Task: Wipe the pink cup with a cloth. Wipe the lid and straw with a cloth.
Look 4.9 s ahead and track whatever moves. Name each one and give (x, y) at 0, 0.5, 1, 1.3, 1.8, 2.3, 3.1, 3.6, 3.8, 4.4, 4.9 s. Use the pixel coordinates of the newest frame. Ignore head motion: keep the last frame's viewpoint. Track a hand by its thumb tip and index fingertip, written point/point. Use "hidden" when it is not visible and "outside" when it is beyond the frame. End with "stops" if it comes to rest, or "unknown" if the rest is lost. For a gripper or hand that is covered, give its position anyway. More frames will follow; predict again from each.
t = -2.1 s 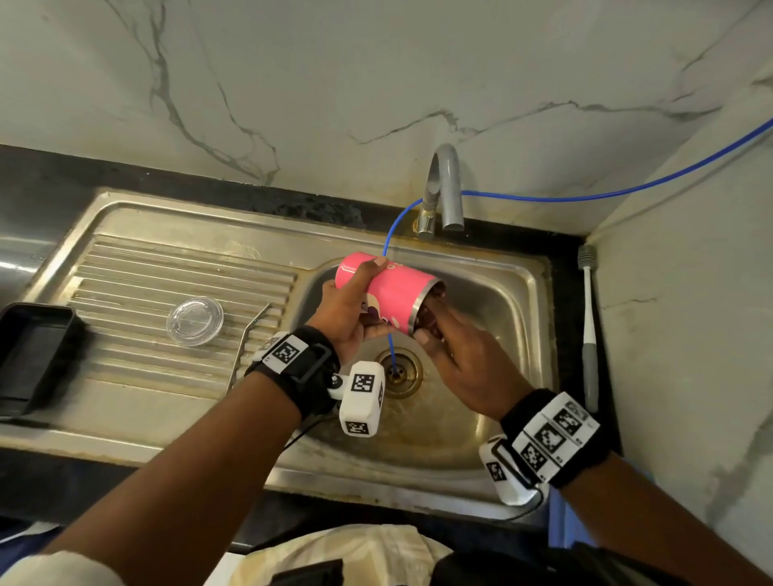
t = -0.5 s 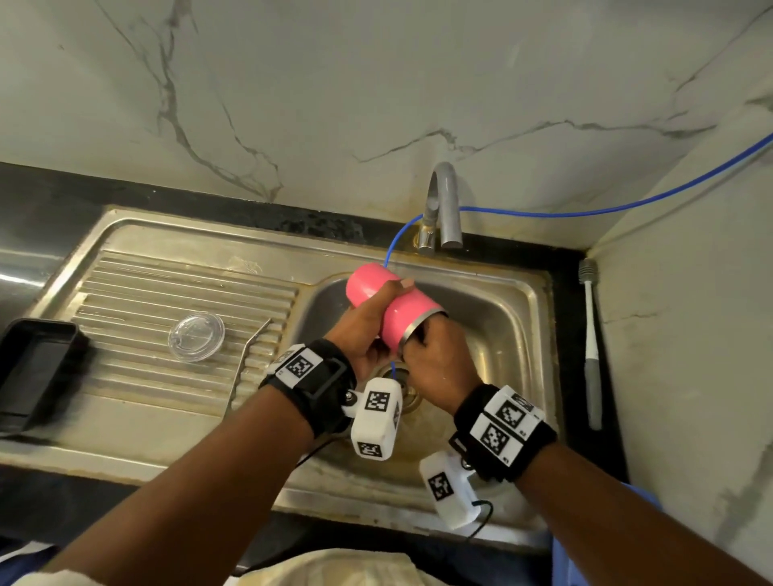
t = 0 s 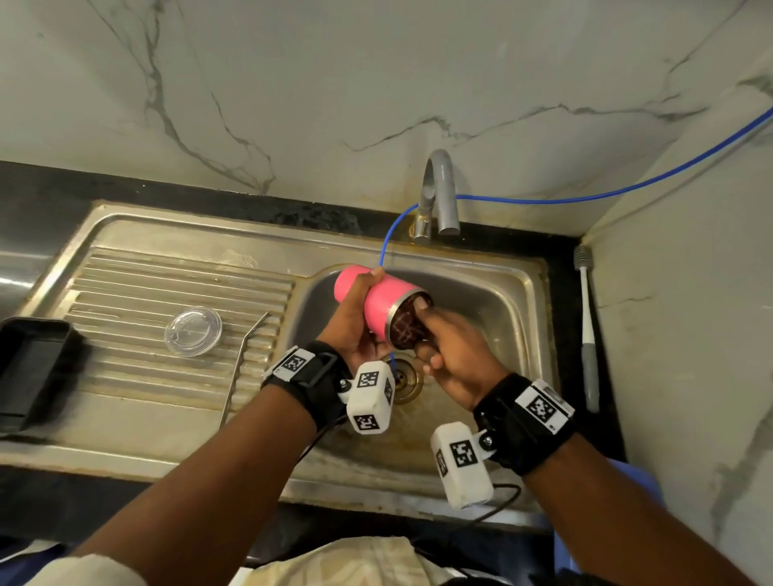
pink cup: (382, 303) (399, 324) (444, 354) (495, 386) (532, 418) (516, 412) (318, 304) (251, 244) (232, 247) (224, 250) (224, 250)
maroon checked cloth: (407, 324) (449, 384) (580, 470) (721, 569) (670, 557) outside (571, 534) stops
clear round plastic lid: (193, 331) (193, 331) (193, 331) (193, 331) (193, 331) (193, 331) (193, 331) (209, 329) (216, 333) (226, 315) (348, 334)
left hand: (388, 273)/(405, 300) (408, 296)/(440, 338) (477, 333)/(467, 365) (517, 359)/(512, 389) (539, 385)/(557, 413) (528, 378)/(536, 407) (307, 300)/(302, 267) (213, 345)/(190, 298) (216, 361)/(194, 303) (230, 337)/(208, 285) (368, 370)/(350, 290)
right hand: (422, 304)/(405, 317) (466, 342)/(463, 318) (536, 444)/(558, 434) (654, 546)/(689, 544) (598, 555)/(600, 526) (614, 482)/(615, 469) (295, 336)/(324, 273) (227, 271)/(258, 224) (203, 272)/(235, 226) (238, 276)/(269, 231) (425, 344)/(441, 328)

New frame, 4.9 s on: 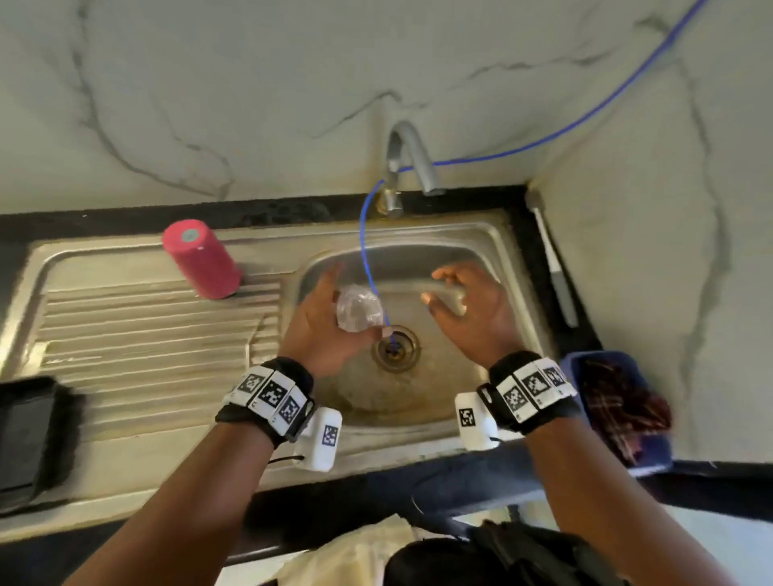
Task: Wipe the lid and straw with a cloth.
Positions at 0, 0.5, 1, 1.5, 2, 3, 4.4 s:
maroon checked cloth: (621, 407) (648, 418) (641, 409) outside (547, 262) (503, 224) (489, 262)
clear round plastic lid: (359, 309) (488, 329) (500, 328) (493, 305) (442, 271) (413, 259) (420, 291)
left hand: (392, 333)/(353, 267) (534, 357)/(491, 311) (553, 348)/(506, 310) (536, 320)/(502, 289) (485, 295)/(444, 249) (410, 227)/(399, 232) (402, 239)/(417, 251)
right hand: (435, 298)/(446, 281) (612, 374)/(615, 366) (604, 401)/(600, 371) (691, 278)/(691, 247) (465, 281)/(483, 240) (456, 259)/(461, 219) (437, 238)/(435, 246)

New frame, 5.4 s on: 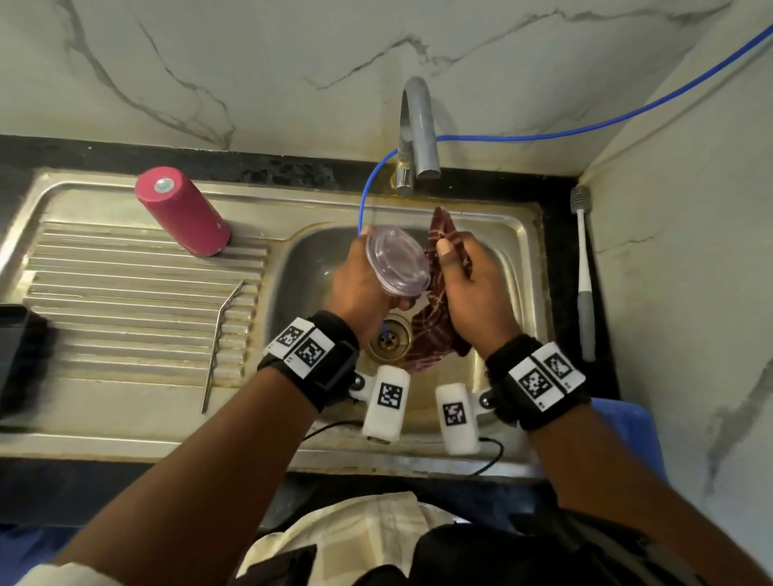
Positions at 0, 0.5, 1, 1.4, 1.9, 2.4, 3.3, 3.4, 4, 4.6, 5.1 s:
maroon checked cloth: (436, 296) (415, 295) (395, 325) (412, 315) (393, 333) (413, 339) (412, 323) (397, 322) (418, 292) (402, 317) (401, 285)
clear round plastic lid: (397, 261) (392, 283) (388, 287) (385, 291) (361, 259) (382, 283) (381, 303) (372, 298) (384, 279) (363, 259) (366, 260)
left hand: (395, 246)/(394, 245) (384, 257)/(396, 254) (364, 236)/(389, 260) (368, 248)/(380, 268) (356, 251)/(365, 249) (383, 253)/(394, 265) (378, 282)/(377, 280) (376, 279)/(369, 276) (370, 245)/(384, 260) (361, 231)/(370, 246) (330, 216)/(385, 243)
right hand: (442, 242)/(432, 253) (408, 238)/(415, 245) (387, 266)/(383, 263) (394, 245)/(388, 249) (394, 277)/(399, 281) (398, 265)/(393, 270) (411, 264)/(415, 286) (401, 277)/(407, 296) (397, 242)/(400, 247) (404, 252)/(401, 263) (392, 240)/(392, 243)

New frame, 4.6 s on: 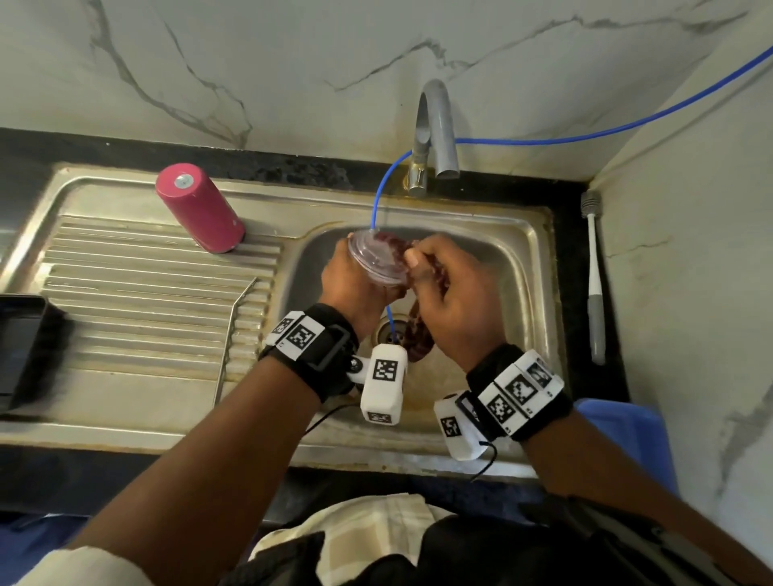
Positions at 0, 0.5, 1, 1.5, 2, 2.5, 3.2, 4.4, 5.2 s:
maroon checked cloth: (418, 314) (419, 283) (438, 257) (440, 269) (443, 290) (418, 307) (396, 315) (401, 298) (399, 259)
clear round plastic lid: (378, 257) (381, 259) (408, 282) (407, 296) (399, 268) (401, 273) (377, 285) (366, 269) (382, 256)
left hand: (378, 229)/(384, 245) (348, 213)/(399, 242) (422, 239)/(440, 266) (422, 256)/(430, 249) (397, 210)/(413, 247) (397, 226)/(401, 238) (359, 236)/(374, 246) (352, 242)/(402, 250) (367, 226)/(394, 250)
right hand: (422, 250)/(418, 261) (412, 237)/(410, 241) (446, 213)/(446, 212) (447, 225)/(452, 211) (426, 243)/(422, 240) (426, 242)/(416, 250) (393, 256)/(374, 226) (380, 262)/(374, 254) (396, 279)/(389, 266)

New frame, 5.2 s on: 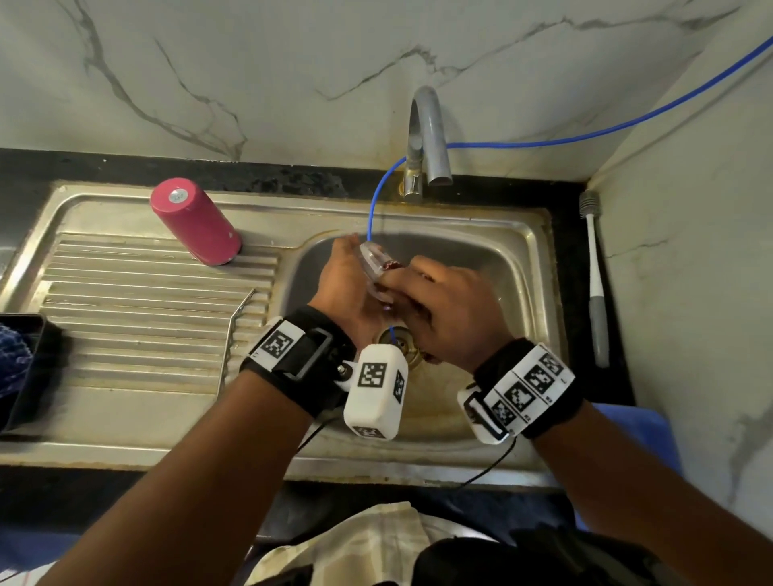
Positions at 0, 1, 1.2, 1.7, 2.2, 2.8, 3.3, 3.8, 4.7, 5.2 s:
maroon checked cloth: (394, 268) (443, 302) (446, 300) (453, 296) (456, 293) (443, 301) (432, 300) (420, 315) (429, 302) (440, 332)
clear round plastic lid: (377, 266) (395, 267) (389, 280) (376, 249) (401, 281) (395, 266) (389, 262) (379, 264) (402, 284) (401, 286)
left hand: (361, 236)/(389, 259) (394, 219)/(384, 271) (396, 220)/(401, 258) (363, 206)/(401, 230) (394, 237)/(428, 265) (360, 232)/(393, 248) (342, 227)/(383, 251) (345, 241)/(382, 257) (398, 226)/(430, 248) (403, 236)/(427, 258)
right hand: (391, 289)/(384, 275) (402, 232)/(406, 251) (405, 230)/(408, 253) (425, 229)/(421, 237) (438, 225)/(430, 235) (448, 240)/(435, 254) (432, 257)/(431, 272) (401, 285)/(397, 277) (410, 280)/(420, 261) (407, 309)/(393, 282)

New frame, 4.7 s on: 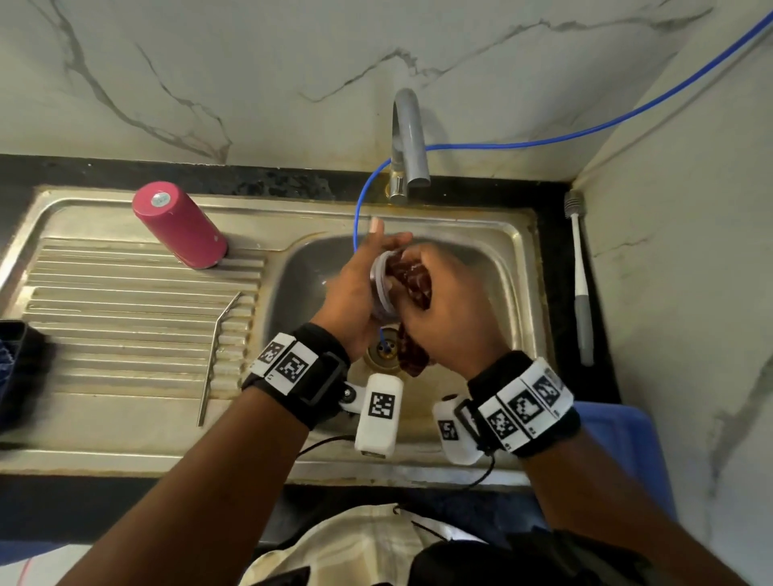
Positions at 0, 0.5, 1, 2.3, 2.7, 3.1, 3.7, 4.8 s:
maroon checked cloth: (411, 302) (422, 332) (395, 288) (409, 332) (446, 342) (374, 296) (412, 324) (394, 308)
clear round plastic lid: (384, 285) (383, 287) (375, 298) (387, 295) (382, 295) (366, 293) (365, 290) (380, 287)
left hand: (378, 227)/(412, 249) (384, 237)/(409, 258) (380, 250)/(405, 290) (380, 251)/(404, 270) (368, 261)/(387, 266) (352, 250)/(382, 284) (348, 254)/(382, 267) (376, 242)/(392, 262)
right hand: (391, 281)/(401, 261) (388, 310)/(375, 283) (393, 300)/(381, 274) (392, 289)/(387, 289) (387, 312)/(394, 315) (372, 303)/(367, 275) (391, 273)/(370, 283) (387, 303)/(386, 297)

